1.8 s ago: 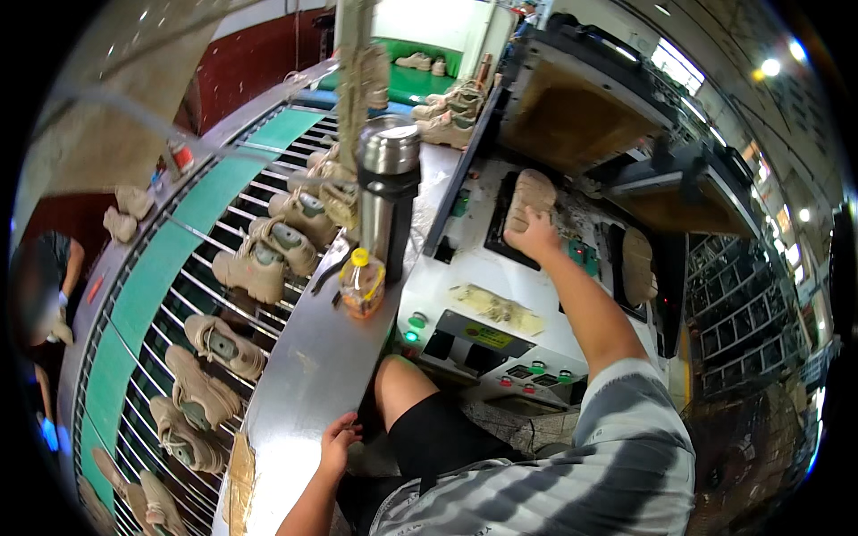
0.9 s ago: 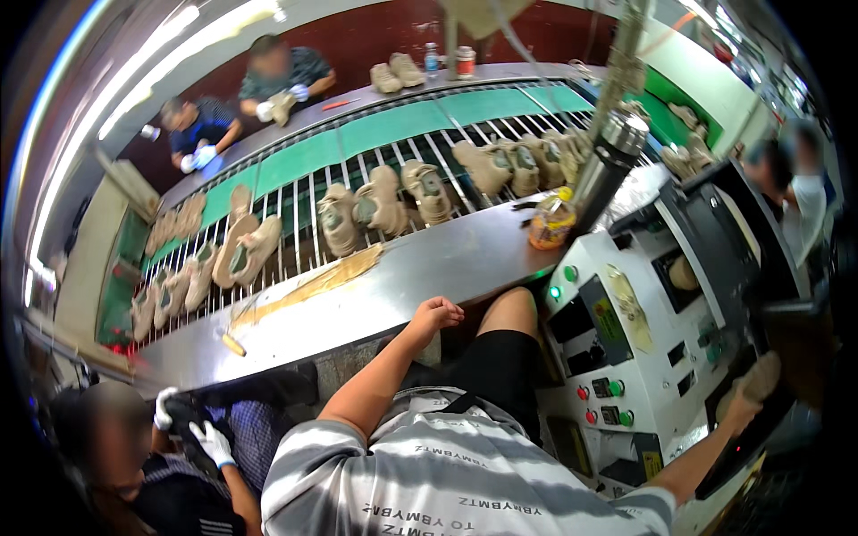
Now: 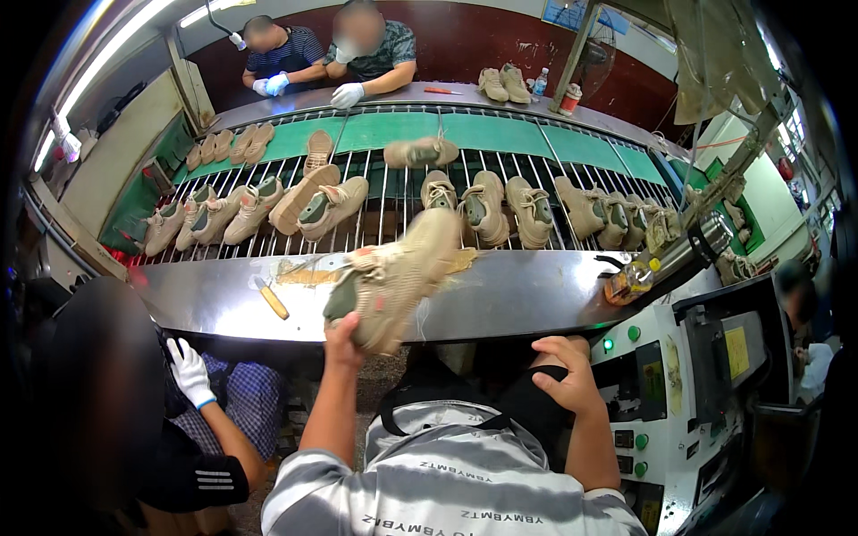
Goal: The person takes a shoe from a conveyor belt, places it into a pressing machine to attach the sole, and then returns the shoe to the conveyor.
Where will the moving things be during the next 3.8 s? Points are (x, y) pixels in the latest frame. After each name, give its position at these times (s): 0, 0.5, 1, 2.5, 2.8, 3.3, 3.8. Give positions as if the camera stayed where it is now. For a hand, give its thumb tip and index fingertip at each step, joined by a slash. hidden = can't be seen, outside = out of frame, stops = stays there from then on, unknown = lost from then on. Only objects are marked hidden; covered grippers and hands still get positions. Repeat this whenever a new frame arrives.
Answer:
beige lace-up sneaker: (394, 280) (355, 245) (363, 237) (432, 208) stops
beige lace-up sneaker: hidden (412, 167) (412, 167) (430, 164) (436, 144) (605, 338) (710, 495)
left hand: (357, 317)/(361, 297) (359, 273)/(338, 262) (370, 260)/(341, 245) (421, 177)/(419, 157) (434, 144)/(428, 125) (561, 349)/(556, 299) (570, 428)/(568, 429)
right hand: (533, 377)/(537, 347) (531, 374)/(533, 365) (395, 208)/(410, 215) (540, 280)/(538, 284) (566, 353)/(563, 358) (571, 377)/(582, 329) (701, 499)/(710, 500)

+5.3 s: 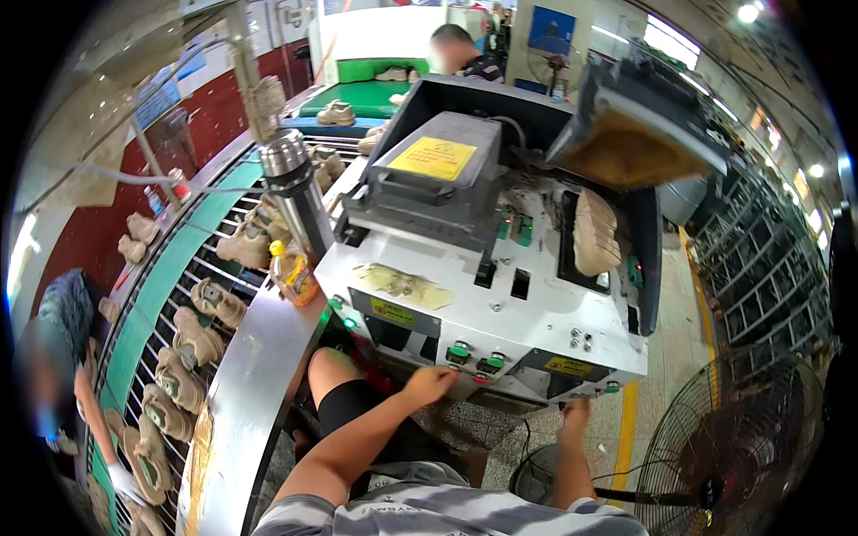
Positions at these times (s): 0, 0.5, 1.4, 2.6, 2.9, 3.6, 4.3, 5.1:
beige lace-up sneaker: hidden (422, 192) (456, 172) (204, 456) stops
beige lace-up sneaker: (131, 462) (131, 462) (131, 462) (131, 462) (139, 437) (127, 422) (268, 346) (331, 338)
left hand: (449, 378)/(454, 376) (244, 436)/(249, 439) (246, 419)/(249, 424) (174, 459)/(178, 461) (165, 470)/(146, 461) (140, 436)/(120, 425) (240, 395)/(271, 369) (315, 371)/(309, 335)
right hand: (577, 396)/(573, 403) (404, 206)/(412, 189) (447, 185)/(482, 175) (266, 420)/(261, 418) (335, 365)/(337, 363) (330, 373)/(329, 373) (313, 341)/(287, 322) (379, 322)/(348, 316)

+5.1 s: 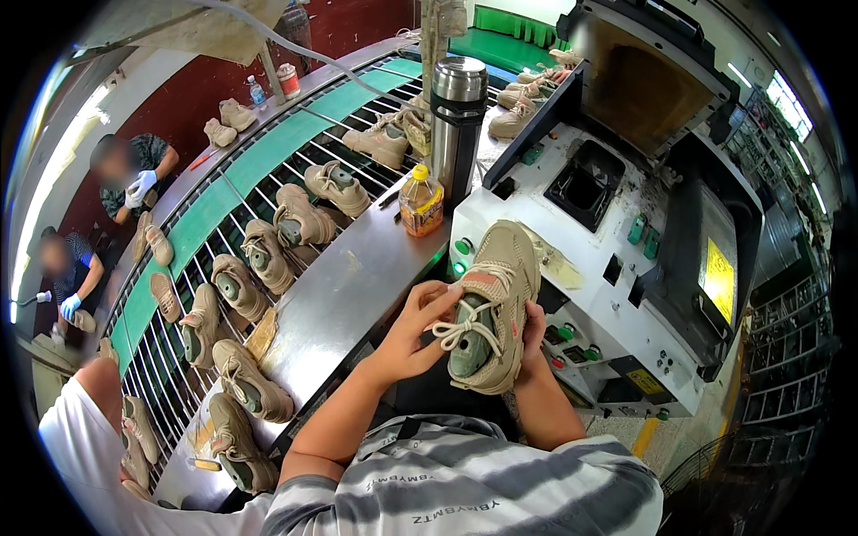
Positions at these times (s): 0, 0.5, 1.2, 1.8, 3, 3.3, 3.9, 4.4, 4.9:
beige lace-up sneaker: hidden hidden (698, 274) (698, 274) (705, 253) (702, 273) (698, 314) (323, 307) (281, 347)
beige lace-up sneaker: (493, 308) (485, 323) (482, 325) (580, 266) (592, 174) (592, 174) hidden hidden hidden
left hand: (446, 336)/(457, 294) (444, 344)/(440, 341) (474, 301)/(481, 299) (399, 283)/(401, 284) (435, 261)/(451, 262) (396, 282)/(411, 284) (417, 296)/(428, 288) (310, 331)/(293, 287) (280, 343)/(272, 335)
right hand: (530, 300)/(490, 281) (520, 311)/(479, 296) (504, 321)/(475, 318) (606, 260)/(591, 254) (682, 274)/(703, 265) (705, 275)/(716, 273) (674, 327)/(681, 318) (358, 324)/(345, 303) (348, 381)/(327, 357)

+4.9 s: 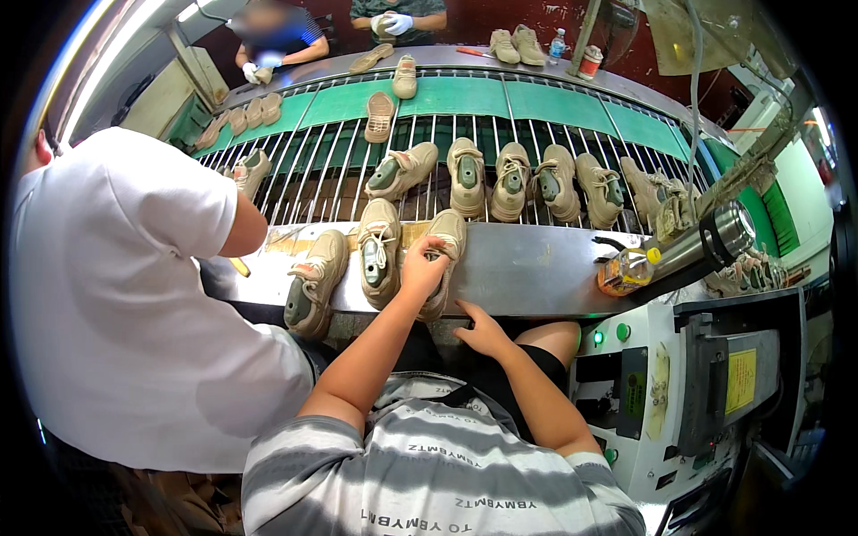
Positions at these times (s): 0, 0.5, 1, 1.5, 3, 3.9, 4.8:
left hand: (443, 258)/(442, 246) (477, 210)/(473, 208) (480, 218)/(472, 217) (480, 217)/(476, 214) (478, 225)/(478, 216) stops
right hand: (457, 333)/(459, 300) (540, 275)/(540, 272) (548, 260)/(552, 266) (549, 261)/(553, 266) (545, 261)/(548, 267) stops

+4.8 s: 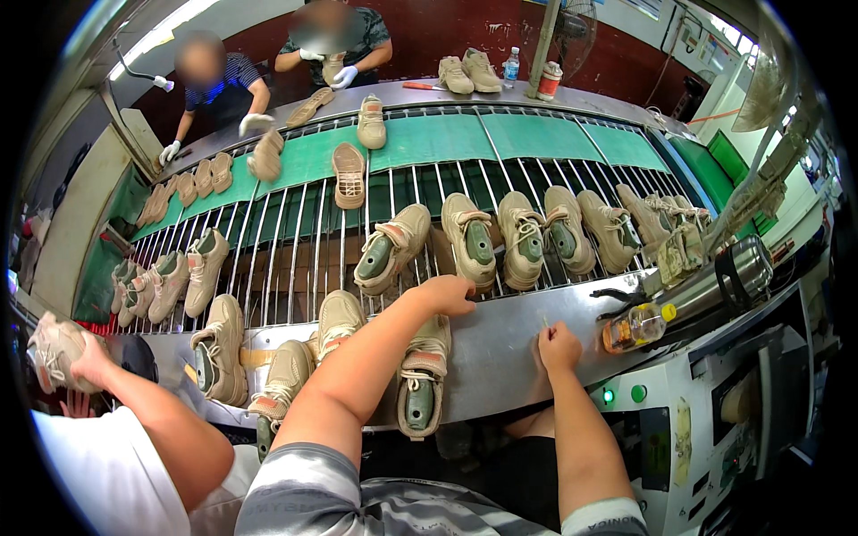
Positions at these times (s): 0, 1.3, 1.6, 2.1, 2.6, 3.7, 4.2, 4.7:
beige lace-up sneaker: hidden (303, 161) (303, 161) (303, 161) (307, 162) (548, 292) outside hidden
left hand: (470, 308)/(469, 293) (468, 307)/(467, 295) (470, 308)/(469, 296) (330, 175)/(348, 183) (308, 178)/(314, 188) (443, 282)/(456, 261) (650, 499)/(651, 494) (592, 485)/(590, 487)
right hand: (548, 329)/(552, 334) (545, 329)/(549, 335) (545, 329)/(549, 336) (545, 330)/(550, 336) (552, 348)/(555, 350) (596, 372)/(561, 374) outside unknown

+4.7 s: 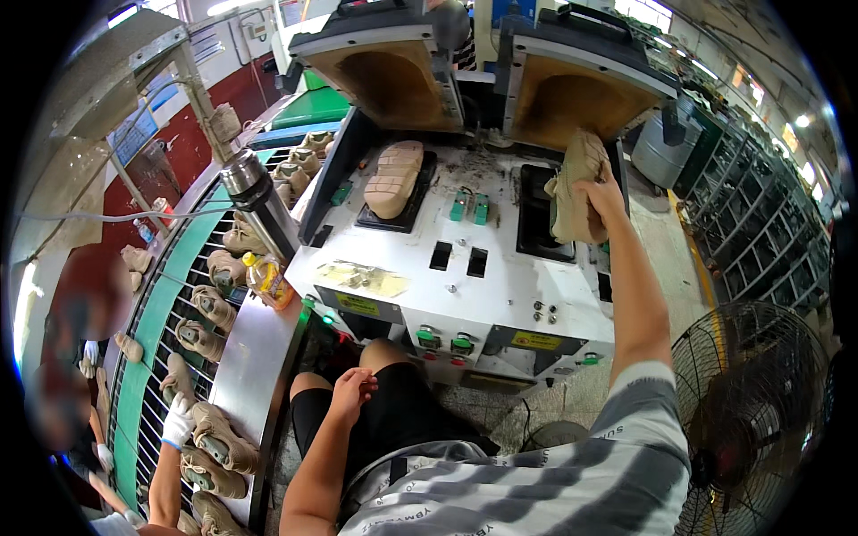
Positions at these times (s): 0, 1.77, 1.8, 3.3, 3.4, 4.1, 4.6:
beige lace-up sneaker: (223, 437) (218, 432) (216, 431) (211, 477) (213, 474) (213, 466) (217, 466)
beige lace-up sneaker: (393, 178) (393, 178) (393, 178) (405, 178) (408, 177) (415, 175) (407, 176)
left hand: (365, 372)/(370, 373) (240, 441)/(217, 453) (238, 438)/(215, 449) (222, 480)/(209, 490) (221, 477)/(208, 484) (229, 474)/(213, 482) (231, 475)/(215, 481)
right hand: (578, 187)/(602, 165) (360, 330)/(364, 332) (361, 328)/(365, 330) (381, 171)/(393, 150) (382, 171)/(395, 150) (401, 166)/(427, 157) (392, 171)/(417, 164)

